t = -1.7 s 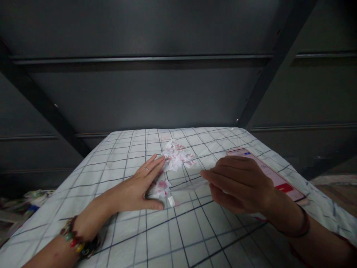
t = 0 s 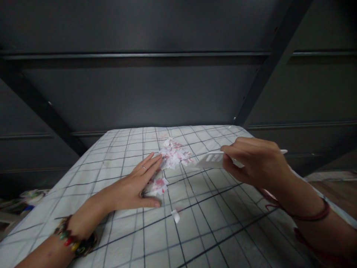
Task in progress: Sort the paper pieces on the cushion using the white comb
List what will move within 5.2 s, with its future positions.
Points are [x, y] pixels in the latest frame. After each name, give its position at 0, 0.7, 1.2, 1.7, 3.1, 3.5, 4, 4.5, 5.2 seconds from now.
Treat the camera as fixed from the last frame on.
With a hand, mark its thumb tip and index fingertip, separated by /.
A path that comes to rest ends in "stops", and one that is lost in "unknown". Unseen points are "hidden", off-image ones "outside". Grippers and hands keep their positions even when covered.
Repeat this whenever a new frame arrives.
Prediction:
white comb: [215, 159] [212, 159] [204, 171] [203, 177] [194, 224] [181, 231] outside outside hidden
left hand: [161, 206]/[164, 159] [162, 208]/[170, 164] [162, 213]/[170, 164] [161, 218]/[168, 167] [139, 237]/[150, 175] [135, 238]/[135, 183] [112, 266]/[121, 196] outside/[108, 209] outside/[107, 210]
right hand: [227, 153]/[229, 160] [225, 156]/[225, 161] [223, 162]/[221, 171] [223, 175]/[217, 181] [251, 247]/[216, 226] outside/[196, 247] outside unknown

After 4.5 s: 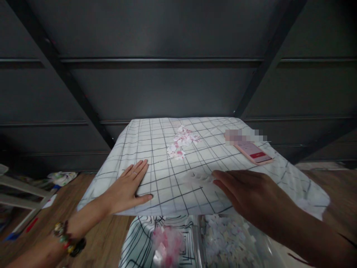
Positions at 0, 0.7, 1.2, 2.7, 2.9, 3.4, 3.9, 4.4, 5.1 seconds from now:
white comb: [201, 179] [196, 185] [193, 141] [203, 138] [204, 136] [205, 136] [201, 140] [204, 141] [202, 143]
small bunch of white paper pieces: hidden hidden hidden hidden hidden hidden [185, 149] [186, 154] [189, 161]
left hand: [152, 197]/[149, 165] [151, 195]/[150, 165] [175, 162]/[170, 136] [174, 166]/[176, 138] [174, 166]/[176, 139] unknown
right hand: [227, 181]/[213, 180] [224, 178]/[210, 184] [203, 137]/[202, 140] [211, 134]/[208, 135] [213, 133]/[209, 135] [213, 133]/[210, 136] [212, 137]/[208, 137] stops

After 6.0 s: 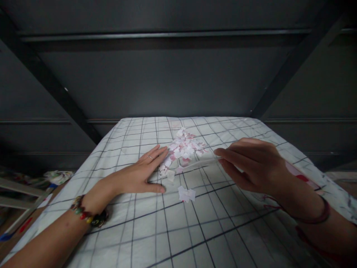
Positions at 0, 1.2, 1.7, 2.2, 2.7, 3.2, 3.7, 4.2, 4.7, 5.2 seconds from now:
white comb: [204, 162] [215, 159] [216, 154] [216, 160] [217, 161] [218, 161] [217, 158] [214, 164] [203, 173] [205, 178]
right hand: [222, 158]/[216, 158] [231, 157]/[225, 156] [233, 149]/[232, 153] [235, 156]/[228, 157] unknown

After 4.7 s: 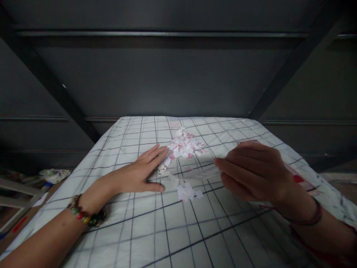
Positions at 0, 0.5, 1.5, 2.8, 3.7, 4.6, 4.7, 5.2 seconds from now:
white comb: [202, 173] [203, 177] [213, 183] [208, 174] [200, 178] [197, 184] [190, 180] [194, 162]
small bunch of white paper pieces: [188, 192] [187, 193] [194, 199] [194, 203] stops
right hand: [220, 168]/[213, 169] [228, 168]/[221, 174] [228, 165]/[223, 172] [225, 163]/[221, 169] [220, 168]/[215, 171] [217, 175]/[211, 177] [214, 172]/[209, 174] [211, 159]/[207, 161]

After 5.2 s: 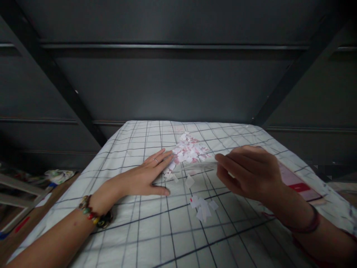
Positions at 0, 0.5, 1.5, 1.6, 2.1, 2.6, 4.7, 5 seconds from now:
white comb: [202, 166] [211, 173] [204, 167] [209, 167] [207, 181] [227, 193] hidden outside
small bunch of white paper pieces: [203, 207] [203, 207] [203, 207] [203, 207] [203, 207] [207, 217] hidden outside
right hand: [218, 164]/[214, 165] [228, 166]/[224, 170] [219, 163]/[217, 166] [222, 161]/[219, 163] [231, 173]/[227, 180] [245, 178]/[243, 189] unknown

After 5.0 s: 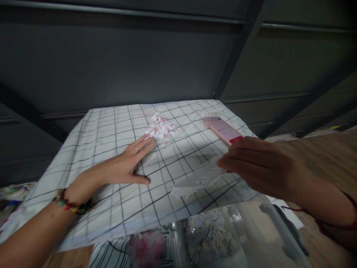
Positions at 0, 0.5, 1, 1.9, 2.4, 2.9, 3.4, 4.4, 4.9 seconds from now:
white comb: [204, 176] [210, 174] [202, 171] [194, 148] [202, 139] [200, 178] [215, 199] [155, 138] [153, 145]
small bunch of white paper pieces: [185, 191] [184, 190] [184, 190] [184, 189] [184, 189] [185, 195] [199, 229] hidden hidden
right hand: [227, 164]/[217, 169] [234, 161]/[226, 169] [229, 159]/[221, 165] [211, 141]/[208, 146] [213, 133]/[209, 136] [220, 161]/[211, 173] [240, 187]/[232, 197] [172, 124]/[165, 133] [171, 134]/[165, 141]

